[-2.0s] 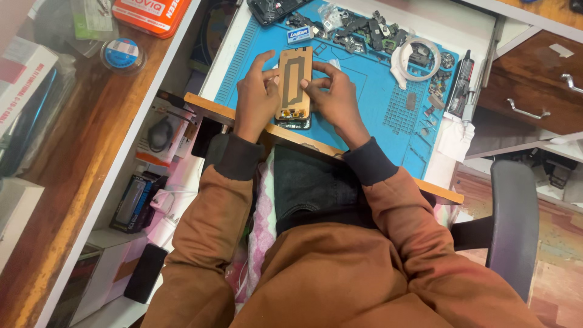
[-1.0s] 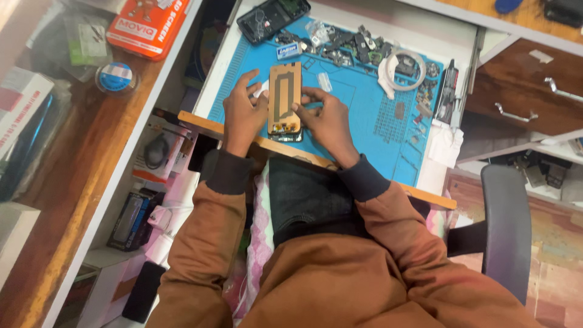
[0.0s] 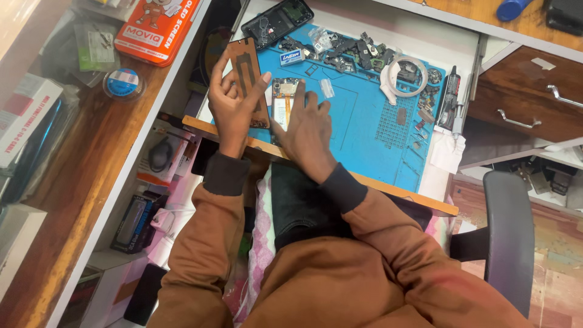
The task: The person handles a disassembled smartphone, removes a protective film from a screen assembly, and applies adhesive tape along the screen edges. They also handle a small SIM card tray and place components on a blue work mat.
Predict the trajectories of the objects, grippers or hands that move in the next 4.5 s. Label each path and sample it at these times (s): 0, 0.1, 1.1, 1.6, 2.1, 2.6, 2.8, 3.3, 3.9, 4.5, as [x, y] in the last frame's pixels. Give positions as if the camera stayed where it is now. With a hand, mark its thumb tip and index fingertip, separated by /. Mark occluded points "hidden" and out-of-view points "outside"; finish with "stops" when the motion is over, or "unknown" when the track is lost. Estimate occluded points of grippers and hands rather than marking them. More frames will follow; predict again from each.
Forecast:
gold-backed phone screen assembly: [249, 83] [248, 83] [268, 92] [269, 92] [270, 92] [270, 94] [271, 93] [256, 105] stops
opened phone body with exposed battery: [286, 109] [286, 109] [317, 110] [310, 114] [309, 112] [315, 114] [318, 113] [325, 110] [313, 128] [314, 108]
left hand: [268, 79]/[231, 48] [270, 80]/[228, 47] [283, 102]/[252, 64] [285, 102]/[252, 65] [285, 100]/[257, 65] [284, 99]/[257, 68] [286, 99]/[260, 68] [291, 100]/[279, 77] [290, 86]/[323, 88] [271, 82]/[286, 78]
right hand: [273, 121]/[306, 81] [273, 126]/[306, 80] [300, 125]/[343, 81] [302, 118]/[331, 80] [291, 126]/[329, 85] [298, 132]/[334, 80] [303, 136]/[336, 83] [310, 130]/[342, 73] [319, 128]/[339, 91] [327, 126]/[324, 105]

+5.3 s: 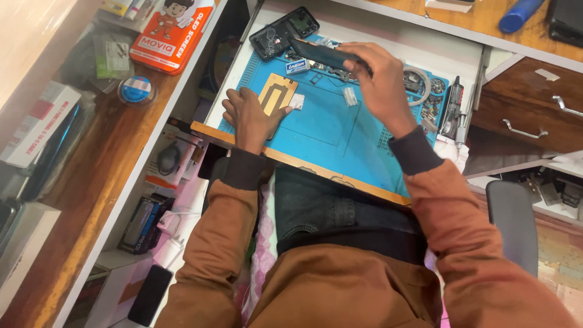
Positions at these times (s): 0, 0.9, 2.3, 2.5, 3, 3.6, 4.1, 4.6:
gold-backed phone screen assembly: [273, 102] [272, 103] [303, 61] [293, 35] [281, 45] [337, 100] [356, 123] [353, 135]
opened phone body with exposed battery: [328, 56] [354, 72] [302, 117] [288, 111] [288, 95] stops
left hand: [290, 112]/[249, 98] [285, 115]/[250, 92] [297, 51]/[294, 41] [280, 29]/[273, 19] [265, 53]/[250, 38] [328, 112]/[308, 93] [339, 142]/[325, 112] [329, 155]/[324, 114]
right hand: [347, 61]/[342, 47] [369, 77]/[364, 63] [308, 122]/[288, 114] [305, 121]/[282, 110] [330, 110]/[293, 111] [378, 119]/[371, 74] [377, 149]/[380, 111] [376, 159]/[378, 122]

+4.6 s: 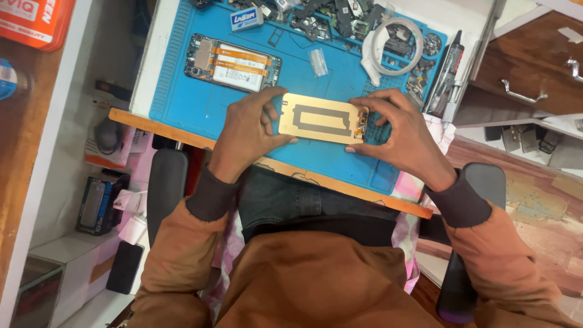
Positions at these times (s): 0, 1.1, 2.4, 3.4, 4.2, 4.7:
gold-backed phone screen assembly: [322, 118] [326, 119] [327, 126] [327, 126] [327, 126] [311, 127]
roll of thin white adhesive tape: [396, 46] [406, 36] [347, 129] [361, 177] [346, 141] [338, 137]
left hand: [294, 144]/[286, 90] [293, 140]/[285, 84] [314, 143]/[314, 127] [312, 148]/[312, 140] [291, 124]/[287, 110] [296, 132]/[296, 112]
right hand: [349, 151]/[353, 102] [407, 69]/[407, 62] [339, 165]/[339, 157] [349, 168]/[347, 149] [326, 116]/[326, 108] [317, 113]/[317, 107]

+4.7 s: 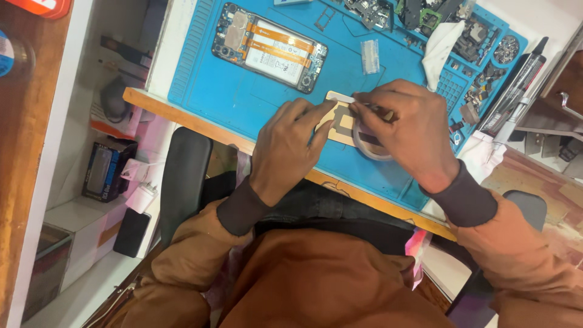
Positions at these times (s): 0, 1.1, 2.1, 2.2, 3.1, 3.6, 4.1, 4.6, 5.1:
roll of thin white adhesive tape: [377, 136] [368, 144] [369, 145] [369, 145] [373, 149] [378, 150] stops
left hand: [331, 125]/[334, 101] [324, 132]/[326, 109] [324, 127]/[319, 97] [324, 128]/[319, 99] [329, 131]/[327, 101] [326, 130]/[327, 100] [327, 132]/[325, 100] [327, 132]/[324, 100] [341, 138]/[343, 103]
right hand: [358, 106]/[359, 98] [347, 113]/[355, 112] [348, 113]/[355, 114] [348, 114]/[354, 113] [349, 130]/[349, 107] [356, 137]/[352, 121] stops

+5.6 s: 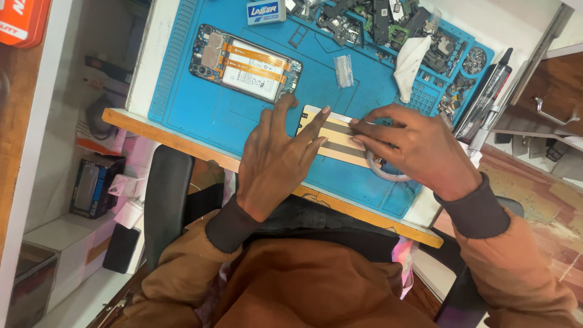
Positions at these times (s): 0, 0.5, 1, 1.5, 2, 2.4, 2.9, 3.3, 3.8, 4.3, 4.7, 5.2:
roll of thin white adhesive tape: [392, 156] [392, 157] [391, 160] [396, 160] [407, 157] [415, 145] [409, 146] [406, 137] [403, 137] [403, 139] [411, 150] [417, 154]
left hand: [323, 141]/[325, 108] [322, 141]/[324, 109] [340, 152]/[346, 118] [317, 134]/[316, 107] [315, 134]/[316, 107] [313, 133]/[315, 105] [309, 133]/[315, 108] [309, 133]/[315, 108] [310, 133]/[315, 108] [313, 134]/[316, 106] [358, 160]/[359, 121] [359, 160]/[362, 120]
right hand: [363, 145]/[358, 130] [365, 142]/[356, 130] [362, 143]/[359, 130] [365, 140]/[361, 126] [377, 134]/[370, 123] [379, 135]/[370, 122] [394, 150]/[373, 127] [386, 146]/[372, 127] [388, 143]/[373, 127] [385, 145]/[374, 129] [391, 144]/[379, 129] [402, 148]/[386, 132]

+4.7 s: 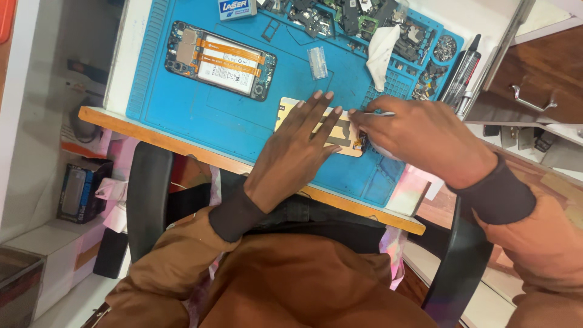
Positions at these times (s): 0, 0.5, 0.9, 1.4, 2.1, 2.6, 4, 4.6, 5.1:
roll of thin white adhesive tape: [390, 137] [396, 140] [394, 142] [398, 141] [393, 145] [392, 143] [396, 144] [395, 147] [402, 141]
left hand: [338, 149]/[337, 110] [339, 149]/[339, 109] [344, 145]/[344, 108] [350, 119]/[334, 126] [355, 115]/[341, 130] [355, 115]/[339, 129] stops
right hand: [369, 132]/[358, 117] [381, 135]/[365, 120] [379, 140]/[361, 119] [377, 118]/[380, 109] [374, 121]/[380, 113] [371, 124]/[373, 115] [376, 124]/[377, 115] [372, 129]/[373, 122] [377, 137]/[377, 128]

